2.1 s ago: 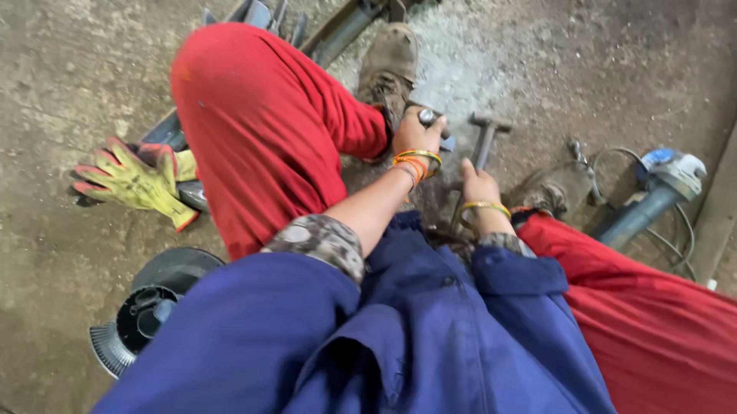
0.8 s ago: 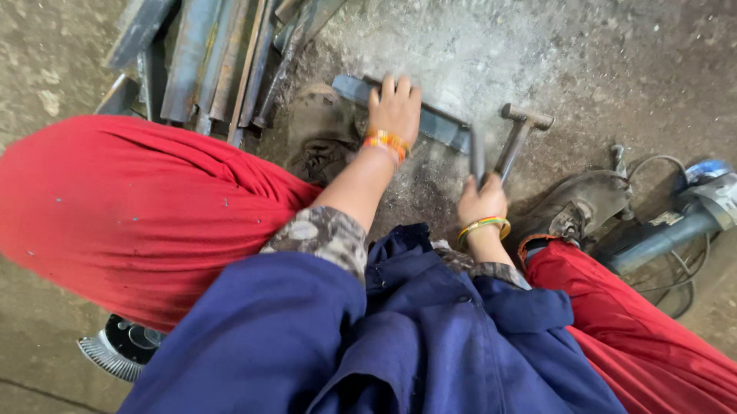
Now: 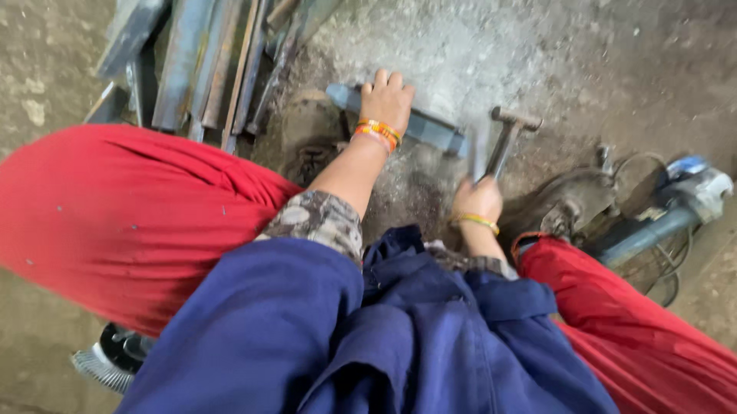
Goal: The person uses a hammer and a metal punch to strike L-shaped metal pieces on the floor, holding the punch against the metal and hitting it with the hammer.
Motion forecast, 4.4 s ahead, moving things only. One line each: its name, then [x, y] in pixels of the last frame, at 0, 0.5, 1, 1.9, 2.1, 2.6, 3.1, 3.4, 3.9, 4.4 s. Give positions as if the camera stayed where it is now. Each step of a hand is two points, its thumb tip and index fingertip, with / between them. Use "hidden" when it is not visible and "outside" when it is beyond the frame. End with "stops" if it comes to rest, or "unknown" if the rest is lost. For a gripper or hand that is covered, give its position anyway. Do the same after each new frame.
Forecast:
steel punch: [478, 155] [481, 158] [462, 194] [448, 161] [448, 190] [476, 250] [458, 212] [447, 220] stops
blue-grey angle iron piece: [400, 118] [408, 123] [290, 64] hidden hidden hidden [198, 87] stops
rusty-edged angle iron piece: hidden hidden hidden hidden hidden hidden outside outside [384, 103] [392, 129]
left hand: [405, 99]/[407, 97] [413, 101]/[411, 99] [267, 54]/[268, 51] outside outside unknown
right hand: [467, 174]/[480, 180] [469, 185]/[485, 189] [466, 187]/[478, 184] [455, 168]/[468, 161] [458, 201]/[470, 190] [478, 251]/[491, 243] [462, 224]/[476, 217] [453, 231]/[465, 220] [454, 228]/[461, 219] [458, 222]/[465, 214]

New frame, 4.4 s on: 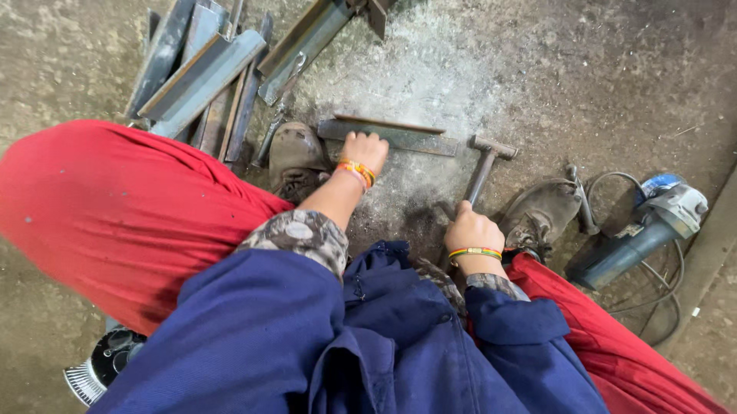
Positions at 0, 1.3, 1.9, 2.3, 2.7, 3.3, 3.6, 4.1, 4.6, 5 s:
steel punch: [443, 215] [452, 155] [465, 156] [469, 148] [454, 165] [448, 173] [445, 171] [446, 170] [452, 165] [454, 157]
rusty-edged angle iron piece: [389, 136] [392, 133] [396, 138] [400, 135] [401, 136] [391, 161] [392, 155] [392, 157] [393, 158] [396, 139]
left hand: [378, 149]/[378, 151] [386, 152]/[377, 120] [384, 160]/[378, 122] [380, 156]/[379, 125] [375, 156]/[375, 123] [375, 181]/[371, 149] [373, 172]/[372, 143] [374, 175]/[372, 144] [374, 181]/[371, 147] [376, 163]/[374, 127]
right hand: [456, 221]/[462, 213] [442, 186]/[456, 176] [455, 178]/[469, 172] [456, 178]/[472, 166] [446, 187]/[459, 176] [441, 196]/[452, 183] [439, 196]/[450, 191] [443, 193]/[454, 185] [444, 186]/[453, 181] [447, 184]/[454, 184]

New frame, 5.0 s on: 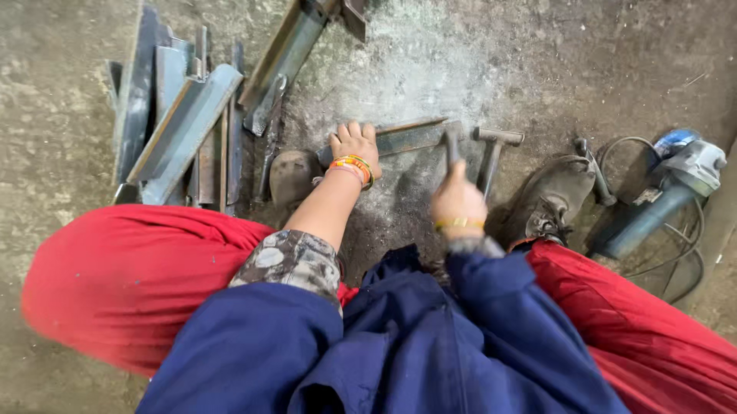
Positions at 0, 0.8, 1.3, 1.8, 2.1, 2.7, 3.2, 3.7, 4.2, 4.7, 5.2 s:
steel punch: [451, 149] [457, 147] [460, 148] [465, 144] [463, 153] [464, 145] [462, 154] [470, 152] [459, 161] [442, 149] [437, 145]
left hand: [373, 167]/[365, 131] [373, 168]/[366, 133] [375, 170]/[368, 133] [374, 170]/[367, 134] [375, 172]/[368, 134] [374, 169]/[367, 133] [375, 178]/[368, 136] [374, 176]/[367, 139] [379, 166]/[367, 119] [423, 176]/[439, 145] [428, 159]/[428, 142]
right hand: [448, 179]/[456, 178] [450, 174]/[470, 162] [451, 177]/[468, 167] [459, 165]/[470, 161] [455, 175]/[470, 170] [459, 167]/[473, 161] [458, 181]/[473, 169] [464, 173]/[479, 165] [448, 183]/[466, 172] [434, 149]/[428, 153] [487, 187]/[508, 194]

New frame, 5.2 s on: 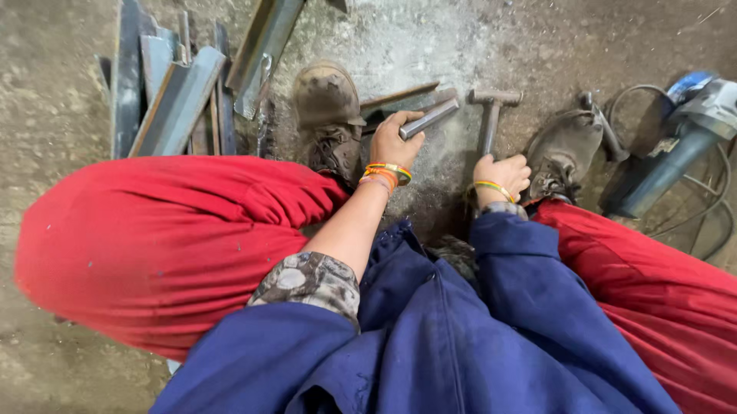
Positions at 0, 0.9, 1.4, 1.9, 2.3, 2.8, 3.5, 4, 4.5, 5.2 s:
metal hammer: [488, 137] [557, 93] [442, 164] [413, 180] [421, 177] [417, 199] [427, 201] [436, 190] [423, 192] [451, 172]
steel punch: [428, 118] [423, 106] [438, 103] [424, 119] [423, 122] [426, 125] [431, 119] [432, 123] [415, 118] [442, 107]
left hand: [420, 134]/[419, 116] [432, 105]/[424, 95] [436, 115]/[424, 100] [427, 122]/[413, 121] [424, 127]/[415, 121] [432, 130]/[432, 120] [437, 126]/[437, 113] [438, 131]/[437, 117] [415, 121]/[408, 108] [439, 121]/[433, 104]
right hand: [487, 159]/[510, 164] [539, 98]/[563, 98] [457, 182]/[473, 158] [421, 198]/[437, 172] [424, 194]/[441, 170] [428, 211]/[439, 182] [436, 215]/[449, 193] [442, 200]/[458, 188] [426, 205]/[443, 184] [449, 184]/[469, 175]

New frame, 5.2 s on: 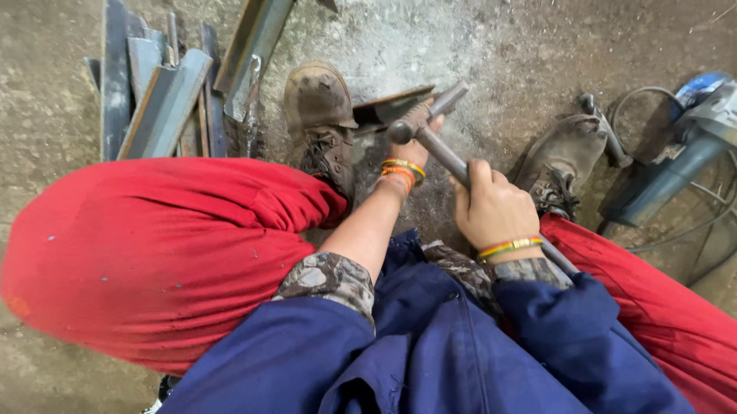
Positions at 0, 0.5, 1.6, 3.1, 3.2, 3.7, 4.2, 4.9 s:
metal hammer: [454, 164] [434, 183] [420, 171] [422, 174] [432, 164] [419, 168] [431, 162] [510, 144]
steel punch: [443, 102] [421, 103] [427, 106] [418, 111] [427, 111] [419, 105] [434, 111] [380, 85]
left hand: [440, 117]/[434, 99] [431, 102]/[424, 95] [446, 96]/[432, 90] [426, 111]/[406, 122] [424, 106]/[414, 104] [427, 101]/[415, 98] [431, 112]/[419, 117] [386, 79]/[375, 75]
right hand: [452, 178]/[472, 169] [433, 199]/[451, 177] [426, 193]/[443, 177] [426, 187]/[441, 171] [435, 182]/[451, 171] [422, 191]/[437, 176] [432, 178]/[450, 169] [498, 146]/[496, 156]

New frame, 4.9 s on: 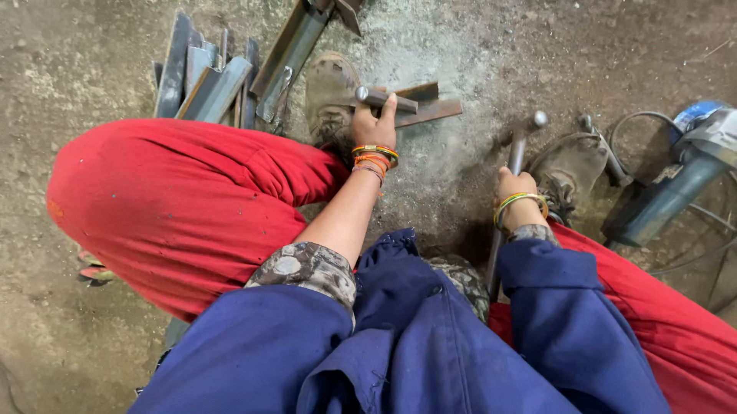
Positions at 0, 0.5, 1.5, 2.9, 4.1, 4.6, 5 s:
metal hammer: [514, 164] [510, 167] [510, 168] [534, 106] [547, 96] [551, 96] [512, 112]
steel punch: [387, 100] [413, 69] [441, 50] [453, 50] [458, 40] [463, 54] [457, 56]
left hand: [392, 95]/[384, 91] [421, 69]/[411, 56] [446, 62]/[437, 34] [451, 64]/[453, 38] [458, 57]/[456, 28] [459, 70]/[461, 44] [453, 74]/[454, 48]
right hand: [502, 165]/[500, 176] [498, 169]/[501, 184] [497, 170]/[502, 184] [514, 118]/[519, 136] [530, 102]/[529, 121] [534, 104]/[533, 122] [496, 125]/[508, 137]

